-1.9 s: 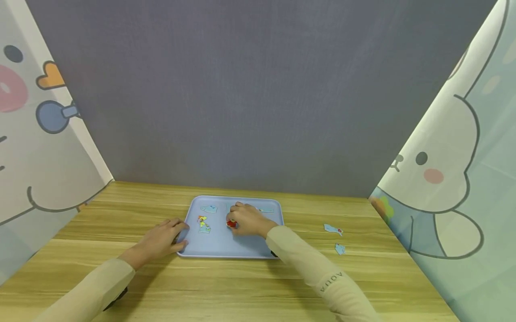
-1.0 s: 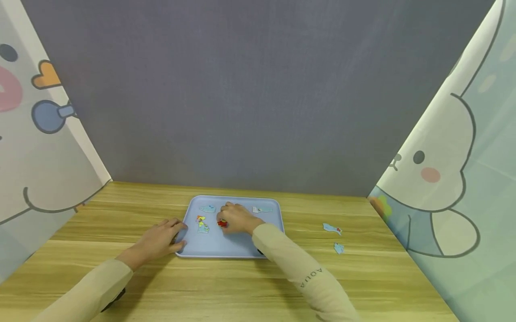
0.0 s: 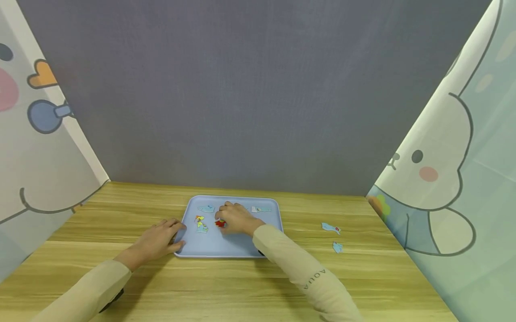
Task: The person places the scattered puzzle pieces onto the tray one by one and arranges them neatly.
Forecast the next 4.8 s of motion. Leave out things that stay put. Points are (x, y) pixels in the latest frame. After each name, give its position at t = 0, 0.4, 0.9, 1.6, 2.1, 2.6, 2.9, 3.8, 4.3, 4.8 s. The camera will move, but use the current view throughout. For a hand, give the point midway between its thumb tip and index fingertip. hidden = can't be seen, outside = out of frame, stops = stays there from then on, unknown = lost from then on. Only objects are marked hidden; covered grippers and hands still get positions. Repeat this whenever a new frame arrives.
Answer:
right hand: (215, 230) (221, 231) (233, 234) (259, 233) (279, 231) (299, 230) (312, 232) (331, 233) stops

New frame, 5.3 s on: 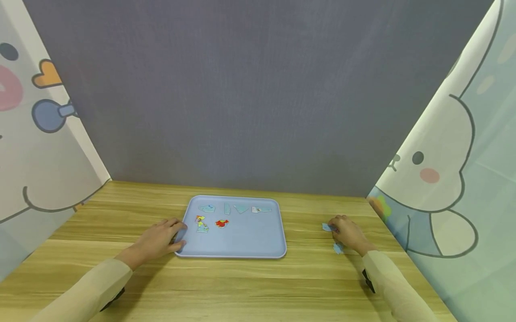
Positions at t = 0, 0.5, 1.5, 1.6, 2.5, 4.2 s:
long blue puzzle piece with red tip: (331, 229) (330, 228) (326, 227) (325, 227) (307, 225) (256, 222)
right hand: (333, 234) (333, 234) (331, 233) (329, 233) (310, 229) (257, 226)

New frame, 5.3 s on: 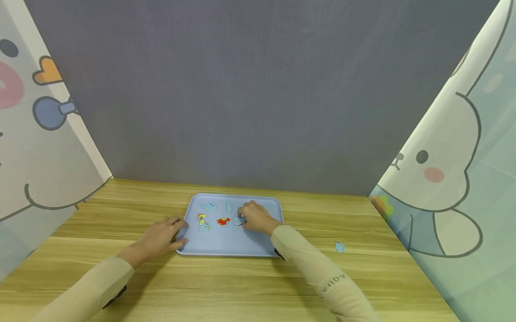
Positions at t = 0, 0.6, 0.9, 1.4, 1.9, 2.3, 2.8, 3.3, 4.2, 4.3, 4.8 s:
right hand: (240, 224) (237, 225) (238, 225) (244, 223) (253, 224) (263, 229) (278, 233) (295, 237) (327, 244) (330, 246) (338, 251)

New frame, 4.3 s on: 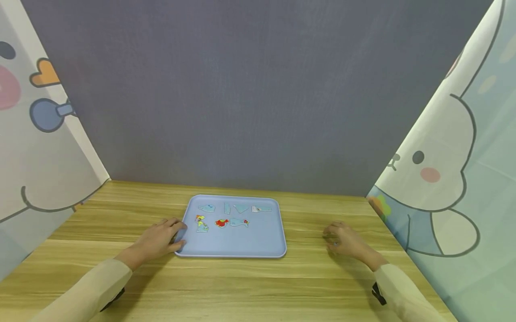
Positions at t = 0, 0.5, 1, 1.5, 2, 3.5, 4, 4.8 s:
small light blue puzzle piece: (338, 247) (338, 247) (339, 247) (338, 247) (338, 247) (329, 243) (312, 238) (287, 226)
right hand: (328, 245) (336, 251) (337, 253) (337, 253) (336, 252) (329, 250) (311, 245) (286, 232)

